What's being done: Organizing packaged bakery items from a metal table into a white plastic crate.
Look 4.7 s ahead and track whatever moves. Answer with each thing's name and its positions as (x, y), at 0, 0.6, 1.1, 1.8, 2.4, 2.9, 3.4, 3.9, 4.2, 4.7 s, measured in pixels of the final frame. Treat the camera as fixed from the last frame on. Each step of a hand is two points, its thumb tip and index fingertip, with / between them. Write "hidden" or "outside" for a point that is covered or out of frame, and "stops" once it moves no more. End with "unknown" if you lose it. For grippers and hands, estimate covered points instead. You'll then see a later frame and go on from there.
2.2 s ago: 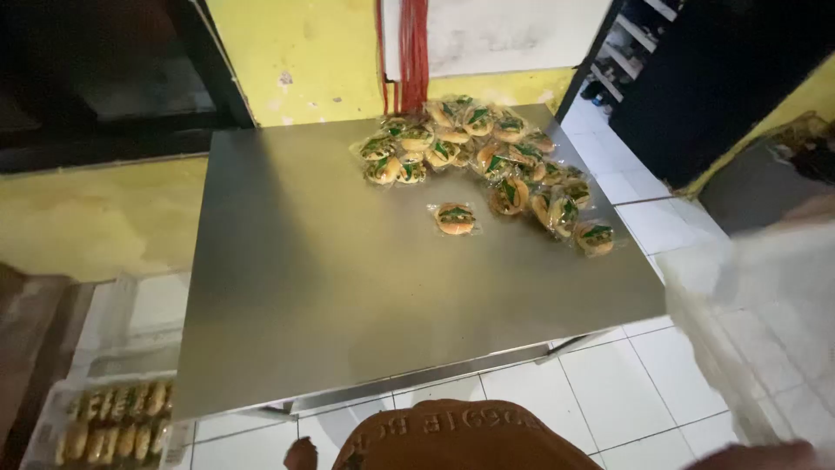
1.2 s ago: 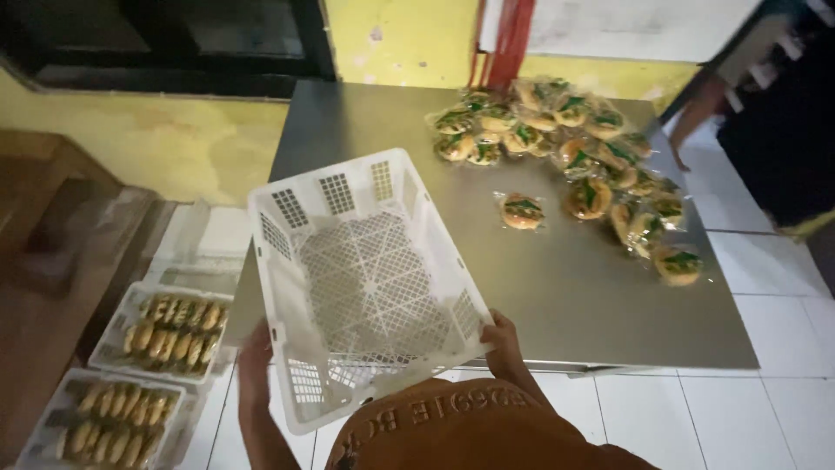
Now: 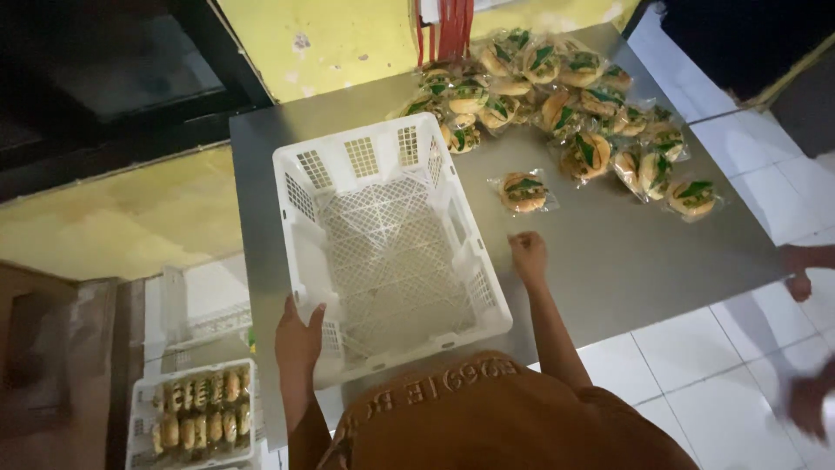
plastic-wrapped bun with green label: (524, 193) (511, 197) (518, 218) (506, 221) (423, 306) (421, 331) (426, 343) (431, 333) (429, 327) (435, 326)
left hand: (323, 305)/(290, 292) (313, 308)/(279, 297) (310, 303)/(275, 291) (309, 302)/(281, 288) (301, 308)/(279, 293) (302, 309)/(281, 294) (363, 298)/(329, 279) (424, 338)/(434, 323) (426, 342)/(437, 324) (422, 328)/(421, 318)
right hand: (508, 237)/(515, 245) (499, 218)/(522, 194) (539, 221)/(533, 219) (526, 217)/(509, 209) (445, 296)/(424, 280) (443, 321)/(426, 315) (435, 334)/(424, 329) (432, 341)/(440, 332) (430, 337)/(455, 332) (522, 198)/(520, 195)

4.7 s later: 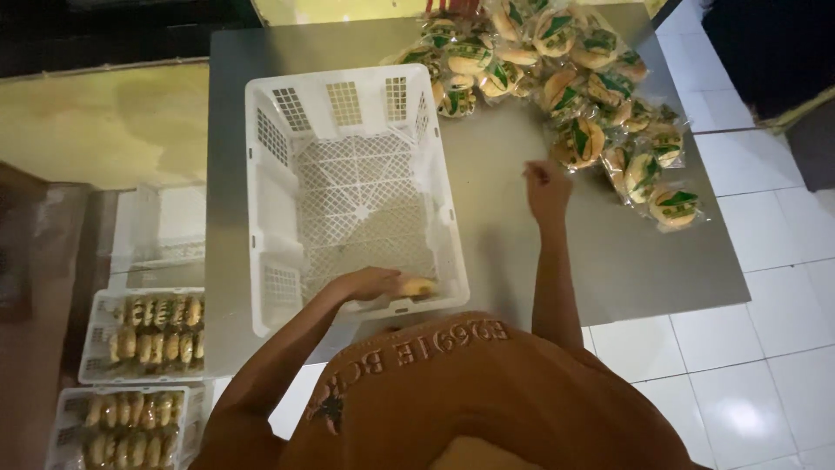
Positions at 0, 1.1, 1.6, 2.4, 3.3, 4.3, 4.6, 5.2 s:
plastic-wrapped bun with green label: (578, 142) (555, 168) (524, 209) (432, 292) (419, 289) (398, 260) (407, 276) (403, 273)
left hand: (399, 285)/(400, 276) (413, 284)/(405, 261) (406, 290)/(401, 262) (409, 256)/(413, 251) (372, 248)/(386, 249) (331, 236)/(350, 235) (351, 248)/(367, 247) (363, 239)/(372, 238)
right hand: (523, 170)/(521, 167) (534, 178)/(562, 157) (531, 208)/(537, 195) (457, 268)/(454, 253) (494, 237)/(489, 260) (448, 270)/(449, 275) (440, 289)/(438, 252) (445, 235)/(443, 239)

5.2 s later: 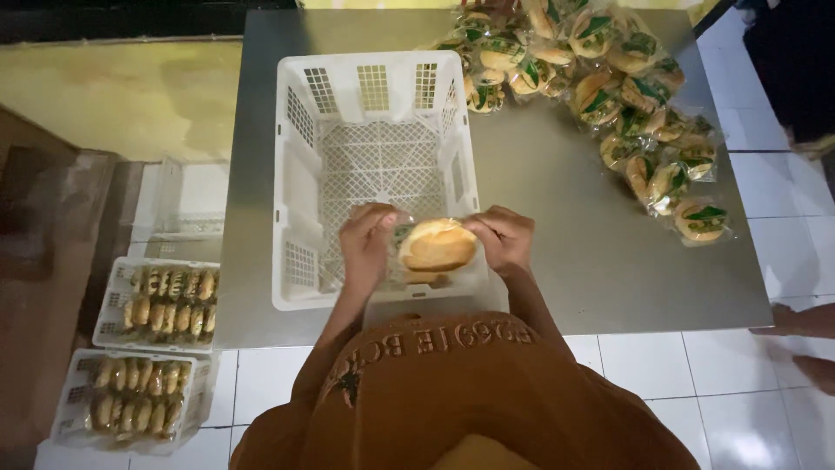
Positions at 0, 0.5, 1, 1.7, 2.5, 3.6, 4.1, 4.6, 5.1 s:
white plastic crate: (374, 180) (374, 180) (374, 180) (374, 180) (374, 180) (383, 160) (364, 146) (365, 115) (363, 125)
plastic-wrapped bun with green label: (437, 245) (428, 247) (423, 246) (421, 204) (444, 178) (444, 178) (444, 178) (444, 178) (414, 193)
plastic-wrapped bun with green label: (702, 221) (702, 221) (702, 221) (702, 221) (698, 188) (653, 204) (583, 216) (538, 181) (523, 174)
plastic-wrapped bun with green label: (668, 187) (668, 187) (668, 187) (668, 187) (668, 187) (619, 166) (584, 165) (534, 151) (531, 154)
left hand: (391, 213)/(399, 214) (391, 236)/(395, 235) (398, 249)/(397, 252) (416, 260)/(417, 254) (390, 239)/(380, 226) (384, 270)/(368, 252) (405, 281)/(388, 268) (393, 244)/(367, 233) (403, 213)/(389, 188)
right hand: (472, 217)/(469, 220) (454, 236)/(455, 238) (442, 259)/(451, 249) (431, 231)/(435, 207) (677, 179)/(721, 184) (618, 223)/(626, 215) (547, 218)/(550, 218) (555, 185)/(553, 180) (563, 168)/(568, 168)

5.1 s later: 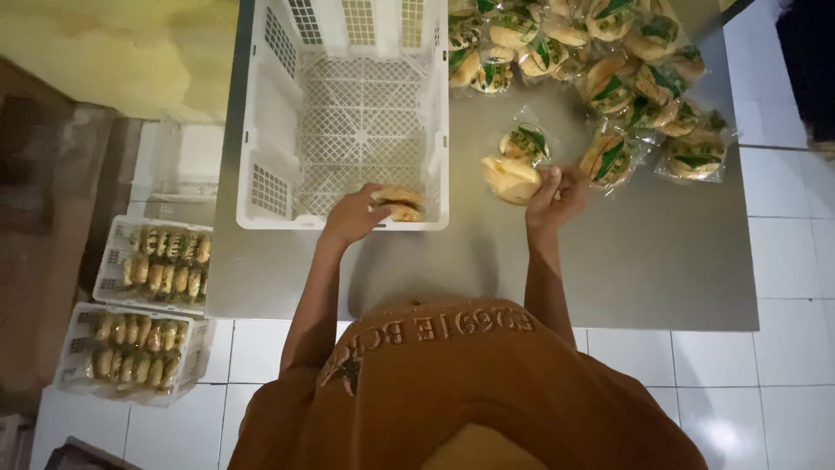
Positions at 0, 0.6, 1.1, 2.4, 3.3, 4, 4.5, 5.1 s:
plastic-wrapped bun with green label: (513, 179) (454, 219) (457, 234) (416, 209) (417, 219) (398, 151) (402, 176) (404, 178)
left hand: (390, 205)/(376, 178) (434, 190)/(444, 174) (420, 182)/(439, 199) (407, 241)/(410, 208) (402, 224)/(405, 202) (386, 148)/(387, 139) (390, 173)/(391, 167) (392, 181)/(389, 165)
right hand: (557, 168)/(563, 168) (508, 187)/(512, 183) (507, 185)/(494, 197) (467, 205)/(462, 213) (437, 221)/(440, 196) (424, 152)/(409, 135) (425, 178)/(414, 165) (428, 159)/(421, 140)

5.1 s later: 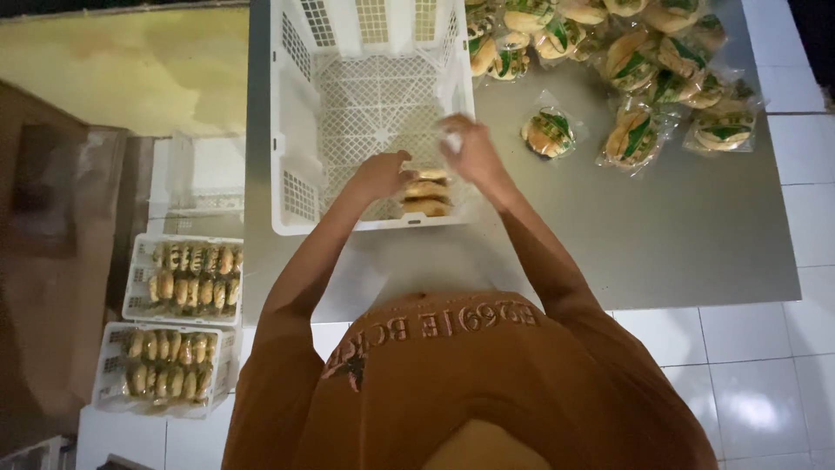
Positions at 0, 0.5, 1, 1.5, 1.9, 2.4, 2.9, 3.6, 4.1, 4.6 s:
plastic-wrapped bun with green label: (548, 133) (537, 132) (564, 138) (462, 192) (468, 212) (462, 229) (433, 201) (408, 173) (406, 153) (412, 131)
left hand: (412, 179)/(407, 163) (424, 199)/(429, 181) (450, 195)/(456, 183) (438, 177)/(446, 167) (426, 185)/(441, 183) (415, 187)/(437, 192) (378, 175)/(399, 185) (350, 151)/(366, 169) (359, 117)/(376, 133) (390, 122)/(389, 115)
right hand: (448, 154)/(439, 135) (533, 140)/(558, 110) (545, 146)/(568, 133) (438, 225)/(457, 196) (508, 172)/(499, 181) (518, 176)/(504, 184) (498, 185)/(488, 190) (457, 173)/(456, 184) (421, 199)/(425, 147) (429, 148)/(420, 119)

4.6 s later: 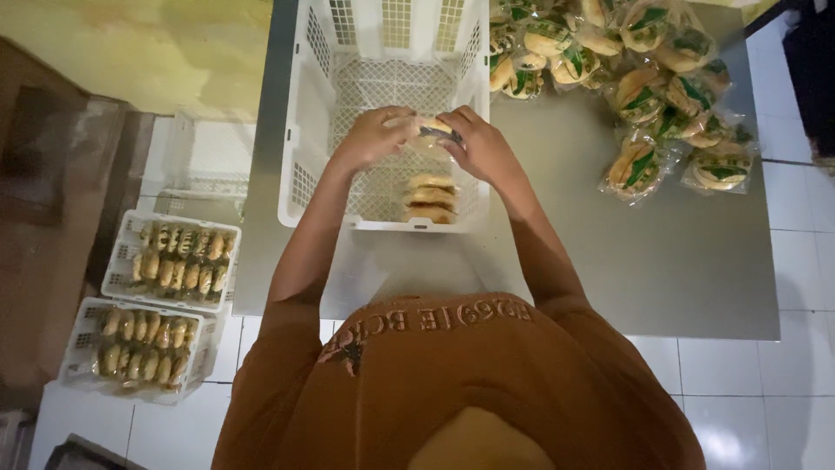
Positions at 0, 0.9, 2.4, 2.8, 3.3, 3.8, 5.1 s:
plastic-wrapped bun with green label: (434, 129) (430, 168) (430, 164) (430, 164) hidden hidden hidden
plastic-wrapped bun with green label: (634, 168) (634, 168) (627, 155) (616, 157) (489, 182) (440, 193) (471, 169)
left hand: (409, 118)/(407, 112) (408, 175)/(406, 174) (437, 206)/(451, 189) (451, 204)/(459, 193) (444, 172)/(449, 159) (383, 164)/(404, 151) (449, 185)/(439, 149)
right hand: (445, 148)/(440, 119) (452, 172)/(438, 165) (597, 148)/(647, 139) (592, 171)/(627, 165) (518, 188)/(513, 163) (476, 194)/(474, 182) (493, 198)/(479, 199)

